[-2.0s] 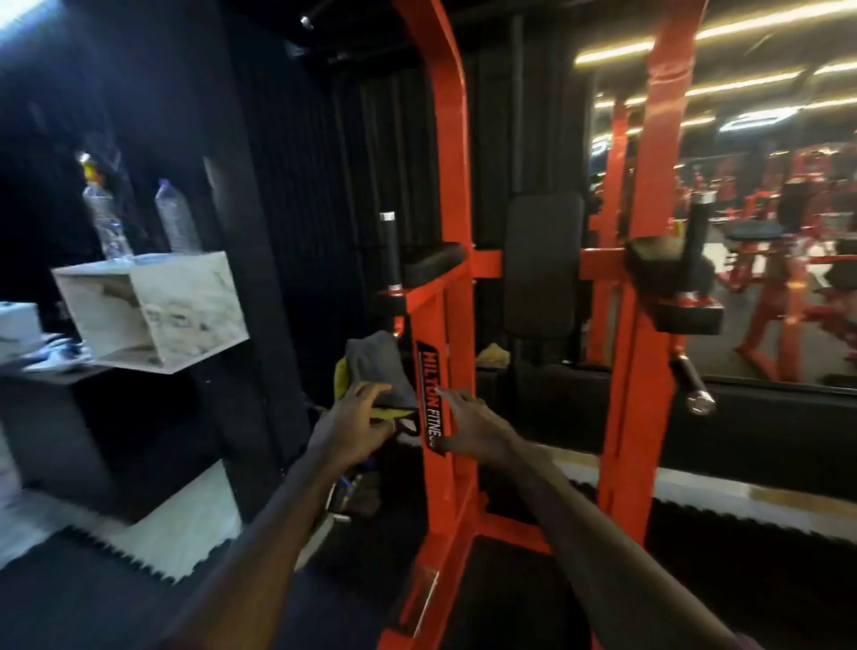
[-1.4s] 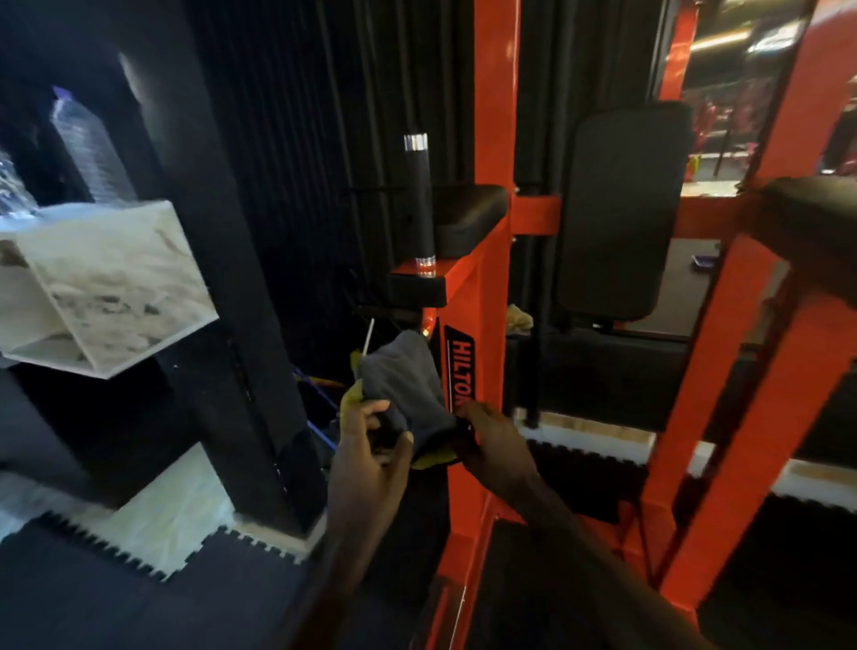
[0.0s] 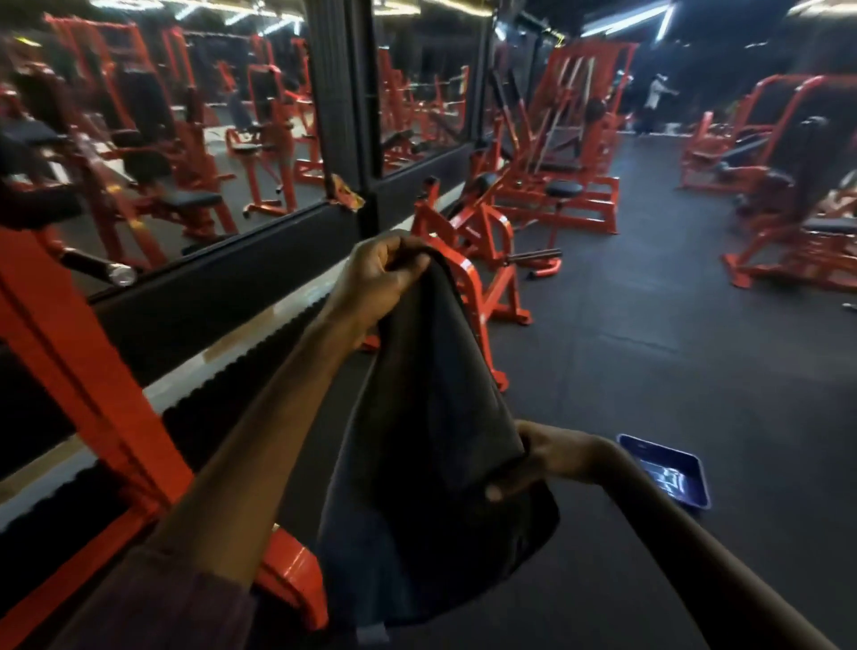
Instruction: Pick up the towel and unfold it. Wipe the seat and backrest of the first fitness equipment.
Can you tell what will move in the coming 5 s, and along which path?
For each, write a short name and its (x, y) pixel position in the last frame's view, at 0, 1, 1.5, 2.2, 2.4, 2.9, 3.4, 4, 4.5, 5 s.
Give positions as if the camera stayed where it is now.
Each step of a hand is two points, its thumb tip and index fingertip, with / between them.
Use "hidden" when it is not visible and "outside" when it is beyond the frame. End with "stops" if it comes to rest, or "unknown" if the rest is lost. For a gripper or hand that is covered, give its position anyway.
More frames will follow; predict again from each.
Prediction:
grey and yellow towel: (428, 462) (716, 418) (840, 438) (850, 434) outside outside outside outside outside outside
left hand: (422, 263)/(430, 257) (641, 395)/(629, 368) (684, 442)/(695, 408) (790, 341)/(800, 340) (813, 332)/(824, 329) outside outside outside outside outside
right hand: (495, 496)/(467, 459) (782, 397)/(771, 402) outside outside outside outside outside outside outside outside

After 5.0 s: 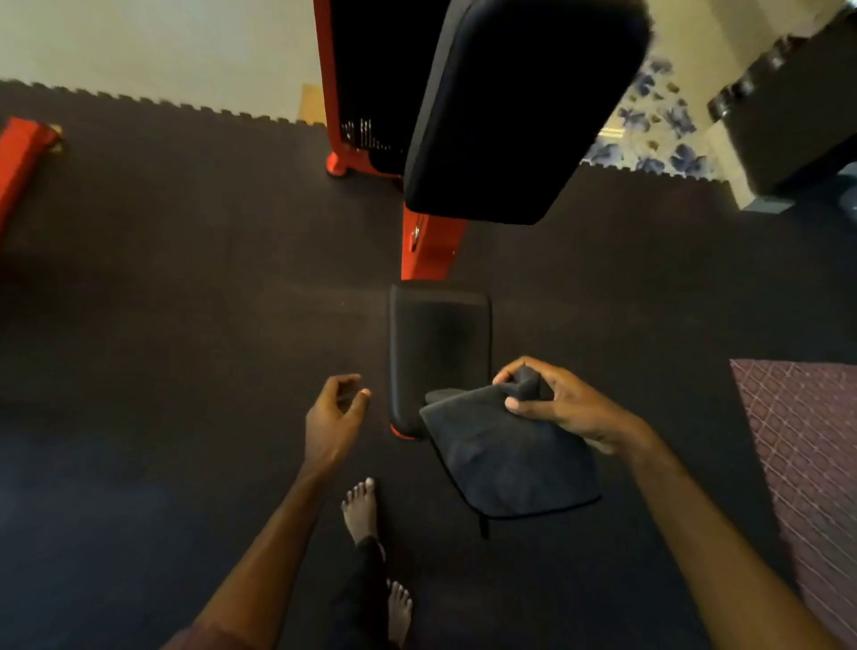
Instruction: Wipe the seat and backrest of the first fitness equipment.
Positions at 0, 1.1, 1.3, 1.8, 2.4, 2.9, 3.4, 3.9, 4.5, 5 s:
grey and yellow towel: (509, 452) (467, 331) (471, 325) (470, 303) (450, 300) (448, 294) (410, 303) (411, 320) (442, 335) (437, 338)
left hand: (364, 394)/(359, 383) (409, 365)/(386, 349) (410, 365)/(387, 349) (410, 366)/(387, 349) (408, 367)/(385, 350) (407, 368)/(384, 350) (404, 371)/(381, 355) (394, 381)/(371, 372) (403, 386)/(383, 371) (401, 387)/(382, 372)
right hand: (507, 404)/(503, 389) (444, 353)/(455, 309) (454, 340)/(460, 305) (449, 312)/(450, 282) (439, 319)/(424, 286) (433, 307)/(415, 277) (392, 326)/(379, 291) (409, 356)/(388, 324) (424, 352)/(413, 317) (428, 359)/(417, 323)

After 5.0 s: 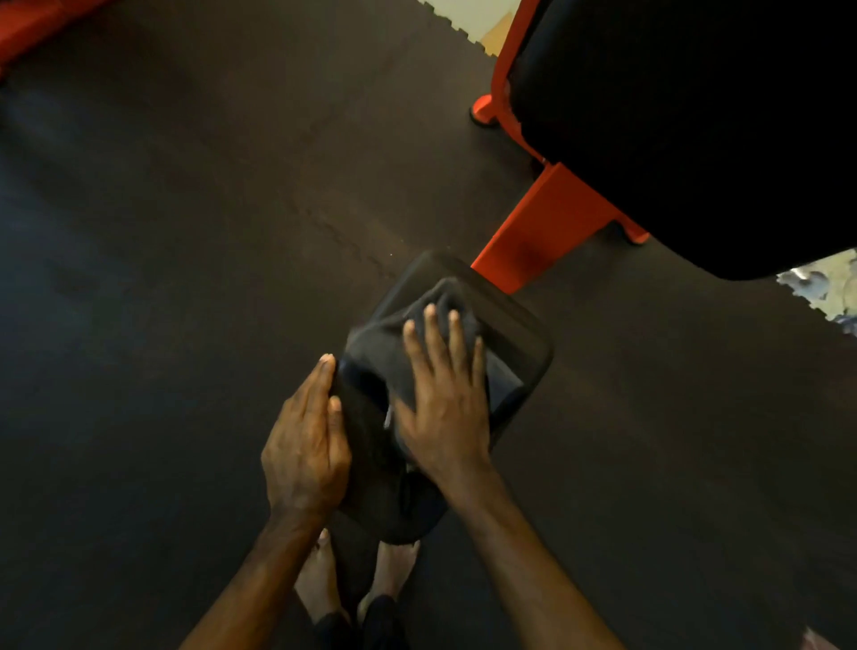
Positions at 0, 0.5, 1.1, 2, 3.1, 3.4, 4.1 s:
grey and yellow towel: (434, 365) (455, 439) (471, 393) (389, 510) (314, 418) (323, 382) (359, 350)
left hand: (332, 400)/(325, 361) (331, 402)/(325, 360) (334, 402)/(329, 357) (322, 408)/(331, 361) (215, 384)/(276, 394) (202, 398)/(267, 403) (268, 414)/(285, 401)
right hand: (399, 387)/(419, 324) (430, 465)/(446, 392) (424, 409)/(465, 357) (335, 532)/(386, 470) (269, 468)/(289, 396) (267, 397)/(304, 358) (320, 378)/(340, 350)

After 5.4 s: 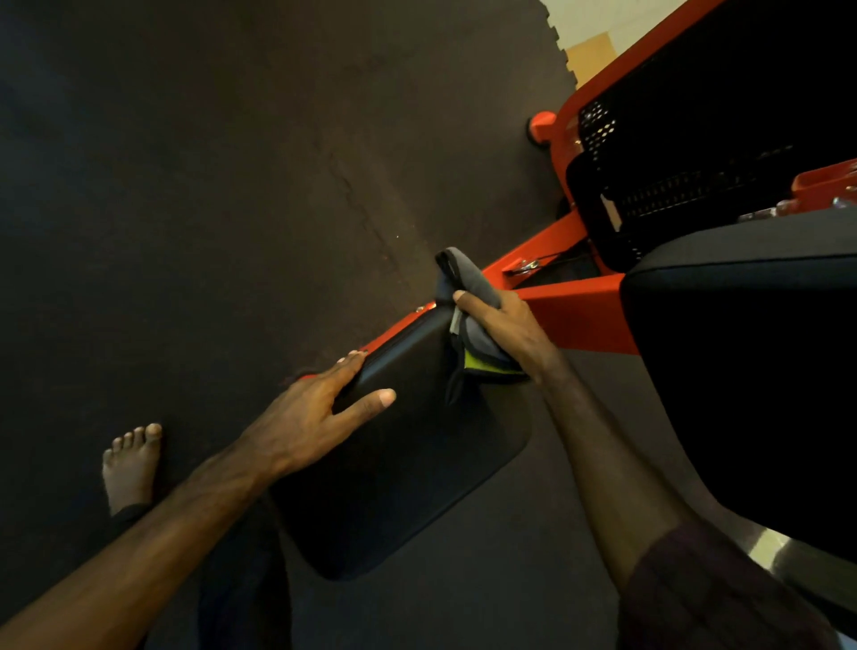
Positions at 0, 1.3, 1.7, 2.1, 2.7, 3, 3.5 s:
grey and yellow towel: (479, 319) (520, 407) (517, 473) (460, 519) (385, 575) (343, 573) (304, 551)
left hand: (386, 392)/(365, 346) (464, 334)/(453, 294) (452, 339)/(453, 296) (425, 357)/(432, 313) (381, 387)/(403, 344) (367, 394)/(394, 350) (362, 383)/(389, 356)
right hand: (456, 297)/(462, 312) (524, 392)/(522, 395) (507, 469)/(493, 472) (460, 506)/(451, 504) (405, 547)/(406, 538) (362, 557)/(379, 554) (327, 558)/(325, 569)

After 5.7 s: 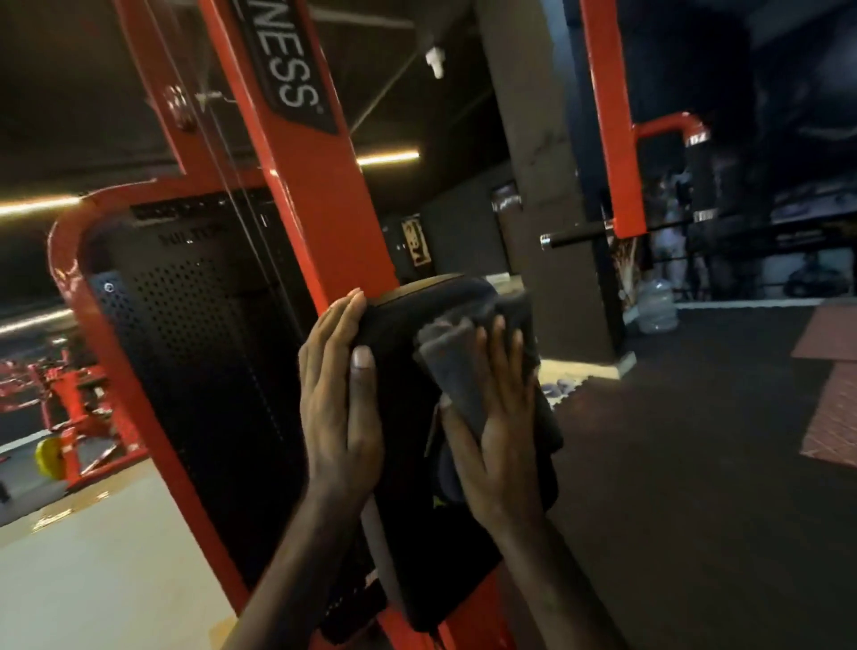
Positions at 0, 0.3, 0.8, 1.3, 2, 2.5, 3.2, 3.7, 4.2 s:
grey and yellow towel: (482, 382) (509, 388) (505, 407) (494, 469) (414, 538) (455, 515) (495, 516) (491, 550) (531, 498)
left hand: (357, 358)/(349, 305) (360, 367)/(345, 311) (355, 371)/(343, 319) (355, 374)/(340, 318) (346, 399)/(333, 345) (364, 432)/(330, 375) (375, 481)/(344, 421) (374, 482)/(342, 424) (378, 488)/(340, 431)
right hand: (445, 411)/(486, 348) (473, 395)/(507, 338) (476, 433)/(499, 369) (448, 485)/(482, 422) (375, 541)/(412, 467) (423, 528)/(458, 470) (433, 519)/(486, 476) (463, 543)/(517, 495) (516, 490)/(554, 454)

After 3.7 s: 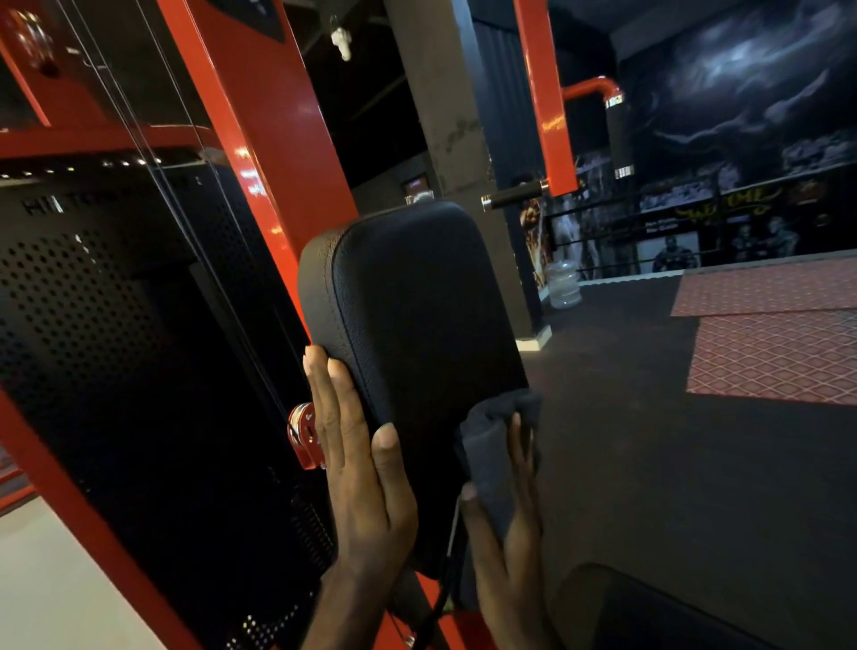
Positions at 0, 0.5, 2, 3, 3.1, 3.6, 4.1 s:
grey and yellow towel: (497, 476) (524, 423) (529, 362) (370, 214) (363, 219) (314, 262) (325, 322)
left hand: (379, 414)/(330, 360) (380, 425)/(329, 368) (379, 421)/(331, 365) (381, 416)/(335, 363) (381, 419)/(333, 367) (388, 434)/(334, 379) (416, 530)/(356, 477)
right hand: (467, 476)/(515, 418) (509, 418)/(541, 378) (506, 316)/(503, 321) (325, 208)/(358, 227) (328, 211)/(357, 231) (278, 293)/(258, 244) (347, 421)/(305, 374)

